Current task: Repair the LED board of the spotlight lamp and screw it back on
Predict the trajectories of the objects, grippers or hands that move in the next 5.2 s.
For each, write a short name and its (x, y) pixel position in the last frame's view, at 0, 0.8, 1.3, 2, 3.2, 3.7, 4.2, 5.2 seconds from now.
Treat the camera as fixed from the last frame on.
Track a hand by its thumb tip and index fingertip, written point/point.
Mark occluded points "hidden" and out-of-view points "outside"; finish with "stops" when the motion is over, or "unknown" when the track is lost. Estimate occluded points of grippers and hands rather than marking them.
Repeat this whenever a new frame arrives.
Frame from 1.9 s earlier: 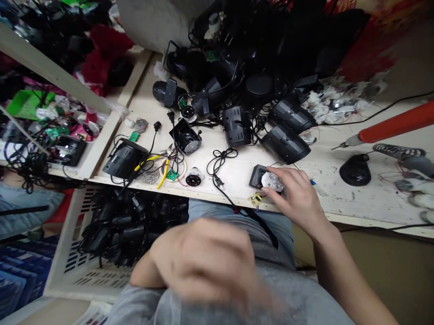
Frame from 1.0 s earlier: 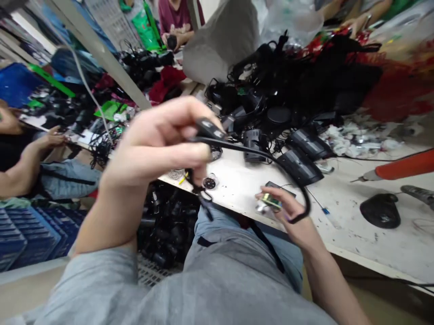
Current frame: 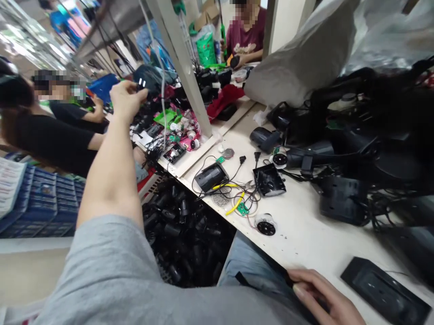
LED module with yellow driver board and bundled black power cord: (138, 99) (163, 148) (160, 158) hidden hidden hidden hidden hidden
round white LED module with green driver board and cord: (265, 224) (265, 224) (271, 222) (374, 247) (422, 309) (407, 302) (414, 317) (419, 302)
round black lens disc: (265, 227) (265, 227) (274, 224) hidden (430, 314) (415, 298) stops
left hand: (144, 91)/(136, 88) (167, 148)/(162, 142) (245, 186)/(259, 189) (293, 243)/(296, 223) (400, 320)/(401, 318) (400, 310)/(391, 307) (416, 316)/(397, 306) (410, 311)/(406, 306)
right hand: (292, 282)/(286, 275) (288, 261)/(283, 260) (264, 221)/(262, 214) (360, 252)/(380, 235) (409, 318)/(420, 278) (410, 317)/(425, 281) outside/(422, 292) (409, 311)/(432, 291)

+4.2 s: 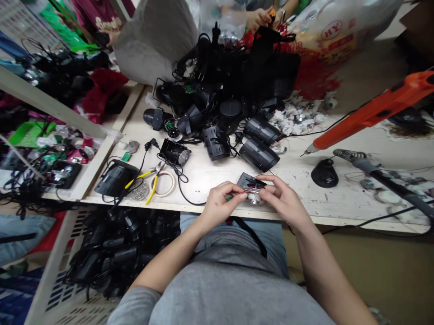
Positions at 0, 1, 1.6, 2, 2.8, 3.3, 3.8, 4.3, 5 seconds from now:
round white LED module with green driver board and cord: (252, 195) (254, 186) (252, 187) (252, 187) (253, 190) stops
orange electric screwdriver: (374, 110) (374, 110) (374, 110) (374, 110) (357, 110) (377, 153) (364, 184) (357, 183) (346, 186)
left hand: (247, 194)/(245, 195) (246, 193)/(246, 192) (248, 203)/(247, 202) (234, 190)/(252, 173) (262, 205)/(256, 179) (262, 203)/(256, 182) stops
right hand: (256, 189)/(255, 179) (248, 194)/(258, 176) (253, 196)/(256, 178) (254, 195)/(256, 176) (287, 158)/(302, 129) outside/(317, 123) outside/(304, 160) outside/(296, 160) (347, 198)/(282, 167)

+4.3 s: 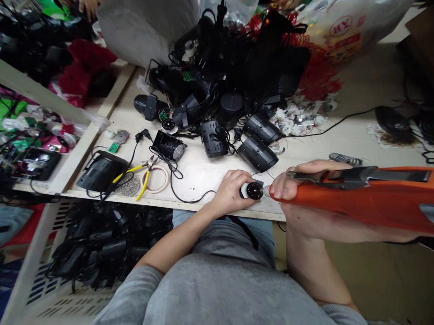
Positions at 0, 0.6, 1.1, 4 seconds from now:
round black lens disc: (254, 190) (253, 191) (254, 191) (161, 196)
orange electric screwdriver: (363, 196) (355, 200) (356, 199) hidden
left hand: (258, 201)/(255, 185) (258, 200)/(255, 186) (257, 201)/(255, 185) (237, 195)/(231, 186)
right hand: outside/(304, 168) (360, 216)/(289, 175) (403, 227)/(294, 177) unknown

